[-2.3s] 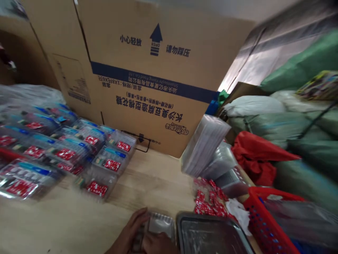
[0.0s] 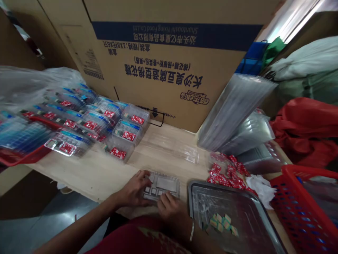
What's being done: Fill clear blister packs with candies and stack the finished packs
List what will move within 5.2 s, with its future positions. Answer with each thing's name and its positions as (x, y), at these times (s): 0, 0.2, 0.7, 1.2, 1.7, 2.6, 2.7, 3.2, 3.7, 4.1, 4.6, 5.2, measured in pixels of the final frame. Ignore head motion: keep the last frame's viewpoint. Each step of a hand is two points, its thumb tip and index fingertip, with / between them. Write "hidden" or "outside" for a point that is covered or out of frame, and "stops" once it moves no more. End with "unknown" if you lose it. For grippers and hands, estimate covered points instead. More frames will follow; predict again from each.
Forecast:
stack of clear blister trays: (161, 187) (161, 189) (158, 193) (161, 188) (161, 194) (160, 202) (160, 202) (162, 198) (163, 198) (160, 207) (160, 203) (164, 210)
clear blister tray: hidden hidden (155, 156) (155, 141) stops
clear blister tray: hidden hidden hidden hidden (161, 188) (176, 166) (176, 165) (179, 169) stops
clear blister tray: hidden hidden hidden hidden hidden hidden hidden hidden hidden (155, 191) (137, 167) (142, 170)
left hand: (150, 204)/(151, 187) (150, 207)/(153, 185) (147, 151)/(145, 146) (173, 170)/(173, 153) (156, 211)/(160, 200) (160, 174)/(161, 165) (158, 200)/(164, 183) (155, 216)/(162, 194) (153, 210)/(162, 193) (151, 198)/(152, 189) (140, 159)/(139, 158) (143, 161)/(144, 162)
right hand: (159, 203)/(159, 206) (161, 202)/(160, 205) (158, 212)/(165, 204) (157, 207)/(158, 205) (159, 212)/(158, 212) (193, 160)/(193, 158) (189, 167)/(189, 163) (160, 217)/(164, 212) (161, 210)/(164, 209) (161, 227)/(164, 213) (166, 225)/(167, 222) (170, 237)/(168, 237)

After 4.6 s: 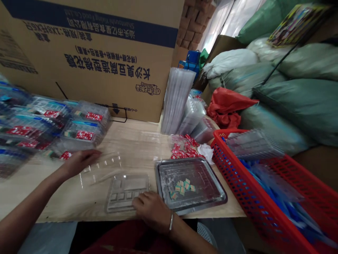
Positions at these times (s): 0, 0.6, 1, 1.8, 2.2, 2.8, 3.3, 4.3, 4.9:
stack of clear blister trays: (128, 193) (132, 199) (127, 201) (155, 202) (284, 193) (255, 177) stops
clear blister tray: (101, 169) (108, 170) (108, 193) (111, 155) stops
bunch of small green-and-tan candies: hidden hidden hidden hidden hidden (176, 188) (161, 189) (159, 189) (163, 191)
left hand: (99, 156)/(100, 156) (103, 157)/(106, 159) (112, 174)/(115, 175) unknown
right hand: (135, 210)/(136, 208) (141, 220)/(139, 221) (133, 216)/(130, 212) (172, 202)/(166, 193) (292, 203)/(308, 202) (185, 192)/(184, 194) (177, 196)/(174, 197) (174, 195)/(170, 200) (166, 193)/(165, 194)

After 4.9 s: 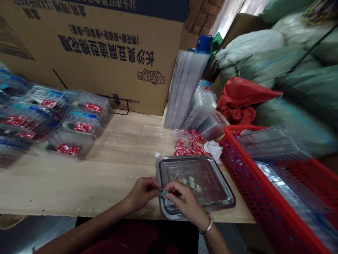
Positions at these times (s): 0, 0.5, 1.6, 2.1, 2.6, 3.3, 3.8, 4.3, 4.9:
bunch of small green-and-tan candies: (163, 193) (157, 189) (152, 173) hidden hidden (138, 156) stops
bunch of small green-and-tan candies: hidden hidden hidden hidden hidden (186, 175) (188, 179) (182, 178) (180, 181)
left hand: (162, 193)/(162, 192) (159, 193)/(159, 188) (144, 176)/(146, 166) (133, 169)/(138, 157) (143, 168)/(143, 157) (185, 177)/(186, 176) (194, 185)/(191, 182) (187, 181)/(182, 176) (185, 183)/(181, 181)
right hand: (167, 194)/(166, 195) (181, 180)/(177, 179) (153, 173)/(151, 173) (138, 155)/(134, 157) (184, 171)/(179, 170) (201, 180)/(196, 178) (190, 180)/(189, 184) (191, 179)/(189, 181) (182, 185)/(179, 183)

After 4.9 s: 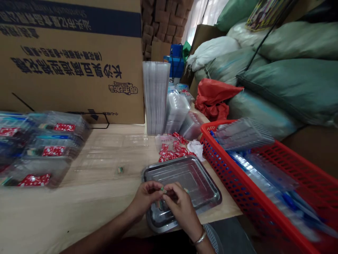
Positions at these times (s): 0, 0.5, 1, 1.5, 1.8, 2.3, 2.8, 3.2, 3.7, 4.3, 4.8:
clear blister tray: (94, 164) (94, 164) (94, 164) (94, 164) (94, 164) (91, 176) (84, 193) (84, 195) (93, 189) stops
bunch of small green-and-tan candies: (163, 190) (157, 185) (157, 195) (155, 195) (145, 195) (123, 192) (72, 199) (73, 206) (77, 198) stops
left hand: (166, 192)/(164, 189) (158, 189)/(158, 187) (160, 202)/(159, 197) (157, 199)/(156, 196) (143, 197)/(144, 195) (91, 185)/(92, 175) (61, 213)/(56, 202) (61, 213)/(57, 201) (72, 210)/(71, 196) (74, 210)/(76, 199) (75, 209)/(77, 199)
right hand: (165, 194)/(162, 192) (162, 199)/(156, 198) (159, 198)/(156, 202) (176, 195)/(178, 200) (143, 196)/(143, 201) (118, 193)/(116, 192) (69, 197)/(63, 199) (65, 199)/(60, 202) (119, 171)/(118, 176) (134, 161)/(132, 160) (171, 145)/(171, 146)

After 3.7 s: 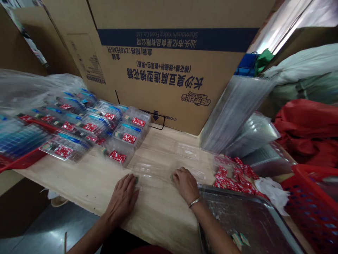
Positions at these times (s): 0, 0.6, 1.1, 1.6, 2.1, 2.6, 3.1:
red packet with white pattern: hidden hidden hidden hidden hidden (156, 194) (153, 183)
red packet with white pattern: hidden hidden hidden hidden hidden (196, 197) (187, 180)
crumpled white tissue: (272, 193) (272, 193) (272, 193) (278, 187) (277, 185) (308, 253) hidden
left hand: (137, 191)/(137, 178) (139, 192)/(140, 182) (139, 190)/(139, 182) (143, 194)/(139, 182) (151, 195)/(151, 184) (151, 189)/(153, 190) (149, 179)/(151, 178)
right hand: (176, 175)/(174, 179) (192, 171)/(189, 169) (237, 170)/(235, 171) (256, 182)/(253, 179) (264, 179)/(259, 179) (201, 187)/(198, 187) (197, 178)/(195, 175)

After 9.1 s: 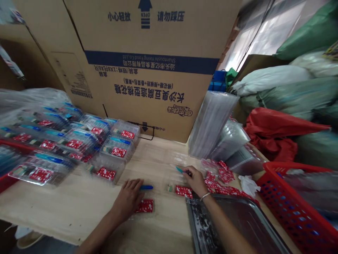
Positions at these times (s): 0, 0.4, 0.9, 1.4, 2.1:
clear blister tray: (180, 186) (178, 184) (160, 205) (115, 213) (62, 206)
clear blister tray: (142, 200) (139, 204) (127, 210) (111, 225) (61, 213)
bunch of small green-and-tan candies: (170, 188) (169, 187) (152, 209) hidden hidden
red packet with white pattern: (145, 206) (145, 206) (129, 216) hidden hidden
red packet with white pattern: (183, 191) (180, 189) (164, 209) (118, 218) (62, 210)
blue pen: (144, 188) (142, 191) (131, 196) hidden hidden
blue pen: (184, 171) (179, 176) (165, 190) (124, 196) (77, 190)
left hand: (141, 193)/(145, 181) (140, 196)/(144, 183) (121, 212)/(121, 198) (108, 213)/(101, 198) (72, 210)/(71, 209)
right hand: (185, 174)/(182, 172) (178, 182)/(177, 177) (167, 222)/(158, 188) (121, 236)/(118, 196) (138, 231)/(131, 212)

